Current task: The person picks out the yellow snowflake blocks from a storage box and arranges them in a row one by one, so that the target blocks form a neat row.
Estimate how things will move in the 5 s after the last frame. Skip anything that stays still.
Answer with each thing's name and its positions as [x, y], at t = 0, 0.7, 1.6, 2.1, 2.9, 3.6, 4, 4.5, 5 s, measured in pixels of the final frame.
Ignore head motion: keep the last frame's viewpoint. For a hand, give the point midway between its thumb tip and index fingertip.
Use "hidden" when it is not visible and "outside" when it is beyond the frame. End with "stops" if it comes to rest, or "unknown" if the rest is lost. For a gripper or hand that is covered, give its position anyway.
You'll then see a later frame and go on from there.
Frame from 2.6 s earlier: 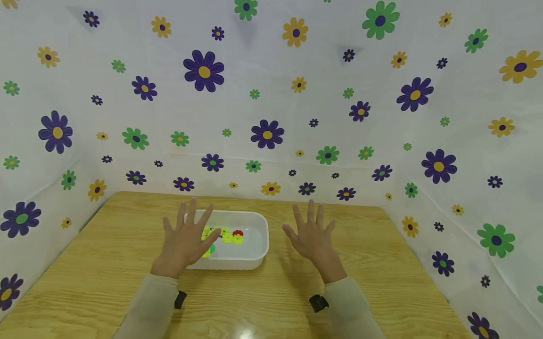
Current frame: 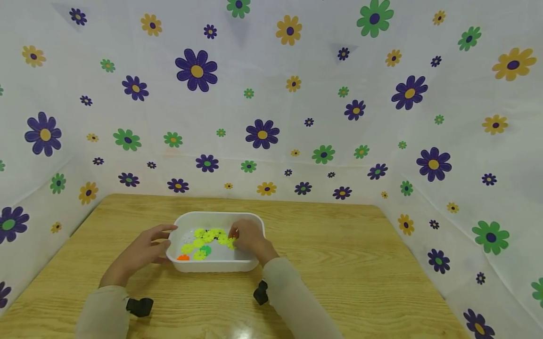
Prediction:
yellow snowflake block: [232, 243] [236, 237] [271, 232] [279, 242] [276, 249] stops
right hand: [236, 239] [239, 232] [275, 226] [282, 237] [280, 244] [281, 246] [281, 245] [281, 243] [276, 235]

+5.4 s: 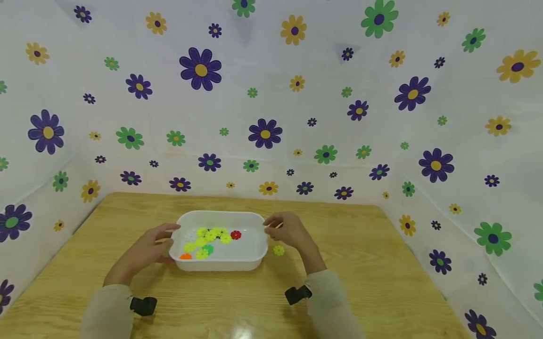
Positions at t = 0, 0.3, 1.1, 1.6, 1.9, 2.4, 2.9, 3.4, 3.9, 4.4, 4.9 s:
yellow snowflake block: [202, 254] [202, 254] [202, 254] [202, 254] [201, 253] [206, 248] [224, 240] [242, 240] [261, 241] [278, 241] [288, 244]
right hand: [267, 226] [247, 228] [210, 245] [207, 251] [207, 251] [210, 240] [227, 233] [246, 233] [265, 235] [282, 235] [293, 238]

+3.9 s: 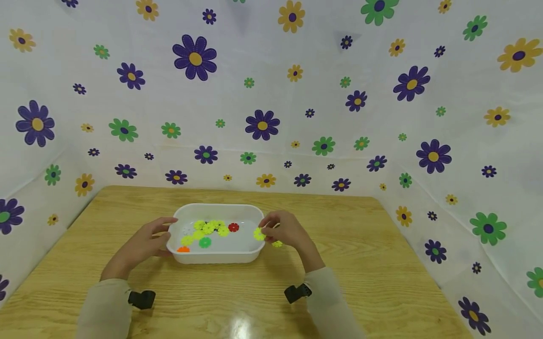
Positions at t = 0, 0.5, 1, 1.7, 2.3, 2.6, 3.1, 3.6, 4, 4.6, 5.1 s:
yellow snowflake block: [259, 234] [276, 234] [286, 236] [289, 240] stops
right hand: [263, 228] [279, 228] [291, 230] [293, 234] [293, 236] [292, 237] [293, 237] [293, 232] [279, 222] [242, 220] [228, 228]

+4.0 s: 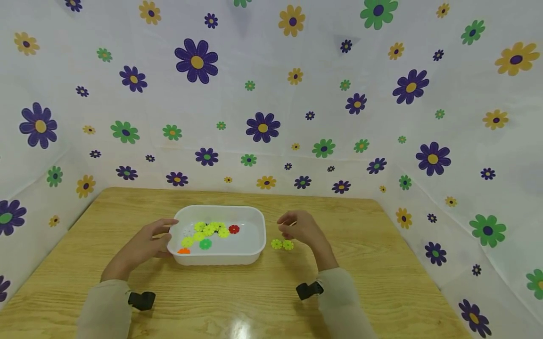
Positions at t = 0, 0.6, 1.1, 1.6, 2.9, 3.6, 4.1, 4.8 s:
yellow snowflake block: [223, 234] [223, 234] [223, 234] [221, 231] [223, 237] [234, 234] [249, 234] [271, 234]
right hand: [280, 224] [243, 221] [228, 229] [226, 229] [228, 231] [237, 228] [252, 229] [273, 229]

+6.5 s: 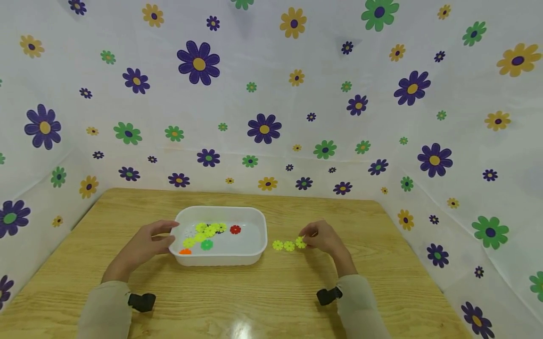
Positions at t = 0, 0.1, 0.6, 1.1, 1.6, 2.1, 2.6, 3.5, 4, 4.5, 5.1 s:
right hand: [303, 237] [303, 237] [303, 239] [303, 240] [304, 240] [304, 240] [302, 236] [254, 224] [228, 225] [216, 226] [216, 227]

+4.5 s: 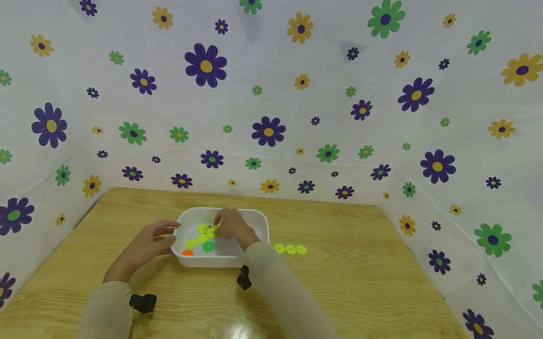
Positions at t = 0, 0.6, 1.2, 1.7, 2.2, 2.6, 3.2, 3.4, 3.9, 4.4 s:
yellow snowflake block: [210, 233] [212, 232] [224, 228] [235, 228] [247, 228] [260, 231] [280, 235] [286, 236] [297, 241] [303, 241]
right hand: [219, 227] [218, 229] [226, 226] [237, 224] [248, 224] [261, 226] [280, 230] [286, 231] [297, 234] [304, 235]

